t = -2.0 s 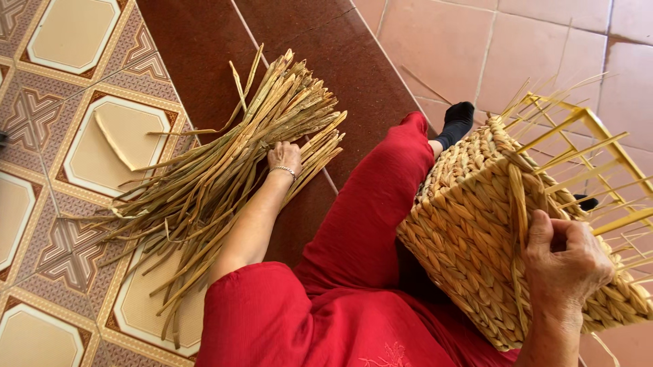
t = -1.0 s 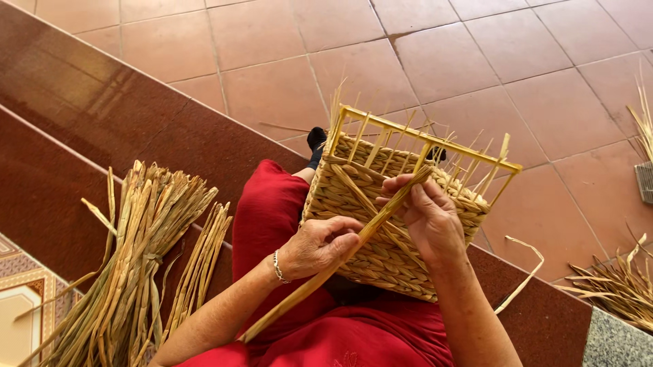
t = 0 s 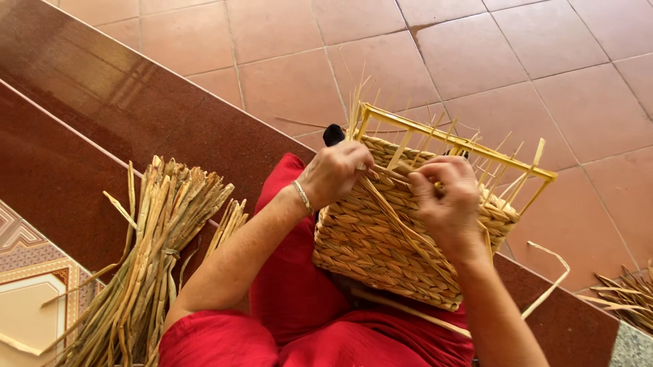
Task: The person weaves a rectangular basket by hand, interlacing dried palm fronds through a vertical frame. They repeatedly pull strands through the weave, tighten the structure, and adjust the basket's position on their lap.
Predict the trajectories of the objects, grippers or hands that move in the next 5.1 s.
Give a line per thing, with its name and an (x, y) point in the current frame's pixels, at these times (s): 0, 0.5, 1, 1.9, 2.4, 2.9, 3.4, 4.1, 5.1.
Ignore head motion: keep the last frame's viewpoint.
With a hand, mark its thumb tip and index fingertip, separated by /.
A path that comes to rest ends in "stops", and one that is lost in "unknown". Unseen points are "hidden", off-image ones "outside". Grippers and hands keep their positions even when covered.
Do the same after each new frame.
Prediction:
thick dried palm strand: (459, 209) (468, 232) (466, 233) (446, 256) (434, 272) (489, 291) (551, 221) (517, 226) (499, 267)
left hand: (363, 165)/(367, 160) (365, 170)/(365, 170) (377, 160)/(379, 159) (389, 176)/(391, 162) (390, 164)/(390, 157) (391, 168)/(398, 166) (395, 191)/(402, 178) (400, 180)/(402, 178) (406, 175)/(420, 167)
right hand: (415, 171)/(423, 172) (373, 176)/(386, 178) (390, 202)/(397, 194) (424, 174)/(426, 170) (406, 189)/(421, 188) (428, 207)/(438, 195) (445, 169)/(451, 167) (422, 177)/(444, 181) (456, 194)/(460, 187)

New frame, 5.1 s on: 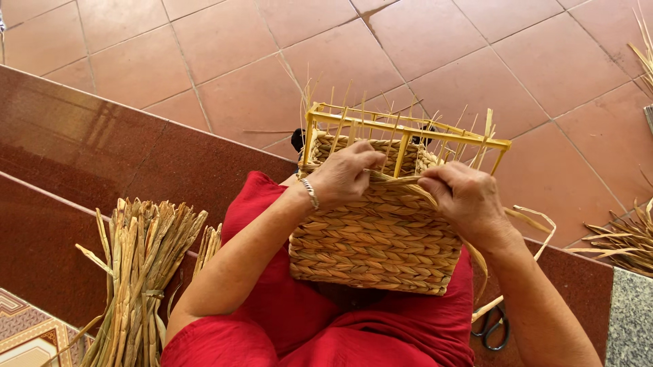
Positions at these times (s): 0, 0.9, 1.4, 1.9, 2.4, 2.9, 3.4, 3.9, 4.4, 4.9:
rectangular woven basket with yellow frame: (386, 204) (387, 205) (389, 204) (379, 207) (390, 191) (381, 199) (368, 207) (389, 205) (395, 203) (388, 203)
thick dried palm strand: (471, 248) (436, 225) (426, 244) (419, 231) (419, 231) (419, 231) (419, 231) (426, 232) (393, 208) (410, 216)
thin dried palm strand: hidden hidden hidden hidden hidden (181, 312) (339, 261) (485, 208) (495, 202) (489, 194)
left hand: (370, 171)/(382, 160) (385, 170)/(381, 160) (379, 167)/(375, 156) (279, 148)/(282, 137) (207, 258)/(201, 260) (196, 254)/(196, 254) (333, 261)/(338, 255) (379, 168)/(377, 152) (375, 193)/(374, 190) (374, 156)/(387, 130)
right hand: (420, 181)/(422, 174) (408, 175)/(415, 166) (400, 186)/(414, 188) (427, 195)/(447, 201) (465, 201)/(475, 203) (451, 204)/(467, 201) (396, 222)/(379, 221) (485, 189)/(487, 190) (387, 185)/(402, 188) (400, 222)/(415, 209)

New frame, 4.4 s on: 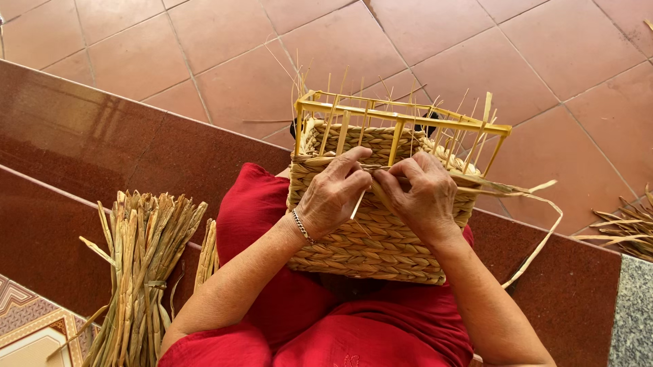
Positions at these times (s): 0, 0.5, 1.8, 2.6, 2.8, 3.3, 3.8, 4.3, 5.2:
thick dried palm strand: (386, 199) (404, 207) (463, 116) (310, 93) (306, 98) (293, 108) (308, 90) (324, 137) (447, 186)
thin dried palm strand: (485, 190) (479, 181) (476, 188) (422, 204) (423, 205) (427, 213) (427, 213) (430, 216) (435, 213)
left hand: (365, 184)/(363, 181) (366, 147)/(376, 120) (382, 171)/(378, 173) (382, 161)/(381, 163) (387, 165)/(384, 166) (359, 137)/(363, 125) (379, 142)/(380, 135) (374, 165)/(380, 157) (387, 180)/(393, 169)
right hand: (378, 175)/(393, 178) (392, 213)/(407, 199) (401, 154)/(391, 145) (435, 167)/(425, 169) (436, 174)/(426, 173) (432, 175)/(434, 186) (431, 167)/(440, 163) (456, 185)/(454, 187) (499, 204)/(487, 206)

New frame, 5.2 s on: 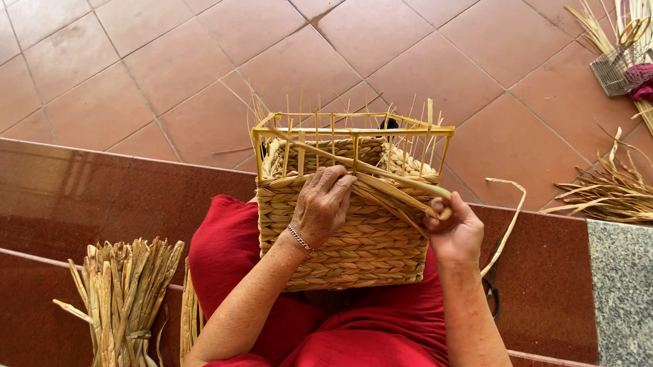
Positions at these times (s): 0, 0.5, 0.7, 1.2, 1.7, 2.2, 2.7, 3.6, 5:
rectangular woven basket with yellow frame: (347, 204) (345, 206) (342, 206) (338, 210) (333, 209) (331, 211) (331, 209) (334, 208) (341, 205)
thick dried palm strand: (413, 183) (444, 185) (478, 212) (522, 183) (458, 202) (483, 189) (446, 174) (388, 170) (369, 183)
thin dried palm strand: (400, 212) (405, 219) (407, 221) (409, 228) (406, 226) (403, 226) (400, 225) (401, 224) hidden
left hand: (349, 187)/(352, 175) (350, 186)/(352, 179) (350, 184)/(353, 175) (374, 180)/(372, 179) (375, 179)/(374, 175) (361, 177)/(361, 166) (363, 179)/(360, 175) (361, 180)/(362, 175) (366, 191)/(366, 165)
right hand: (460, 193)/(449, 197) (477, 191)/(463, 202) (516, 212)/(505, 209) (542, 184)/(528, 188) (410, 190)/(412, 172) (408, 173)/(410, 167) (414, 175)/(406, 161) (397, 173)/(399, 163) (371, 190)/(371, 169)

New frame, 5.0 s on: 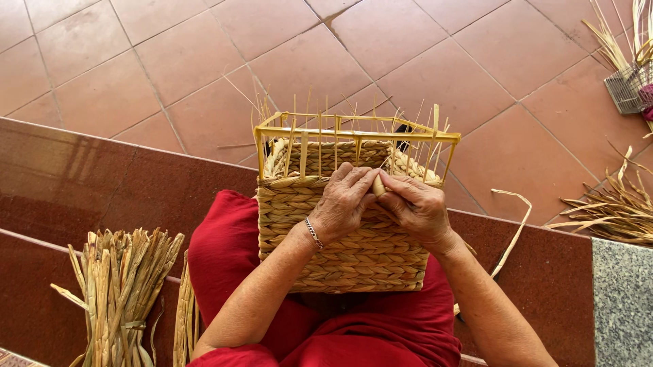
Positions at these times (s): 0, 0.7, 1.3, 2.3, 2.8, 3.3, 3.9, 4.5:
rectangular woven basket with yellow frame: (349, 207) (347, 210) (334, 204) (336, 208) (332, 208) (337, 208) stops
thick dried palm strand: (379, 187) (397, 185) (550, 219) (495, 213) (505, 231) (445, 218) (464, 228) (454, 205)
thin dried palm strand: hidden (413, 231) (427, 241) (434, 248) (427, 245) (435, 246) stops
left hand: (374, 195)/(377, 168) (380, 186)/(380, 175) (422, 197)/(426, 171) (440, 213)/(440, 205) (431, 207)/(428, 202) (435, 217)/(441, 199) (438, 228)/(444, 199) (420, 211)/(426, 193)
right hand: (381, 194)/(382, 172) (403, 194)/(403, 173) (514, 212)/(514, 199) (492, 210)/(483, 213) (477, 221)/(477, 215) (452, 236)/(452, 240) (438, 226)/(449, 197) (459, 216)/(462, 197)

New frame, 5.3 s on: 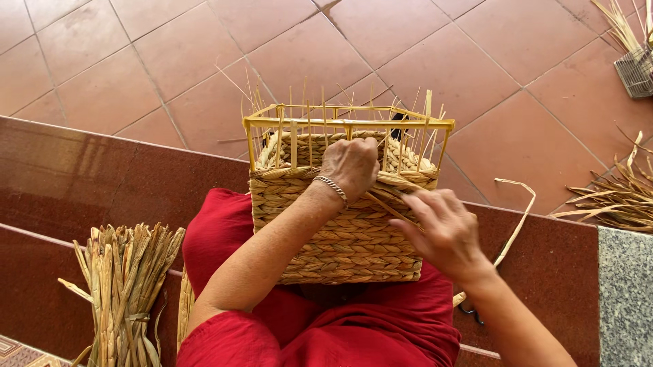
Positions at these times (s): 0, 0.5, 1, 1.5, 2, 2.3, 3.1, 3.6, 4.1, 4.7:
thick dried palm strand: (413, 187) (428, 205) (411, 229) (402, 215) (385, 198) (423, 189) (437, 160) (431, 191) (443, 194) (424, 209)
left hand: (365, 155)/(363, 158) (367, 175)/(369, 167) (373, 191)/(373, 160) (358, 180)/(356, 178) (364, 154)/(364, 133) (377, 165)/(375, 165) (389, 174)/(390, 151) (378, 168)/(372, 167) (381, 162)/(383, 161) (400, 193)/(400, 179)
right hand: (399, 220)/(414, 200) (400, 200)/(397, 189) (399, 165)/(395, 156) (375, 168)/(394, 169) (388, 203)/(406, 186) (413, 188)/(418, 180) (428, 152)/(426, 146) (399, 181)/(416, 181) (409, 196)/(415, 186) (418, 172)/(420, 169)

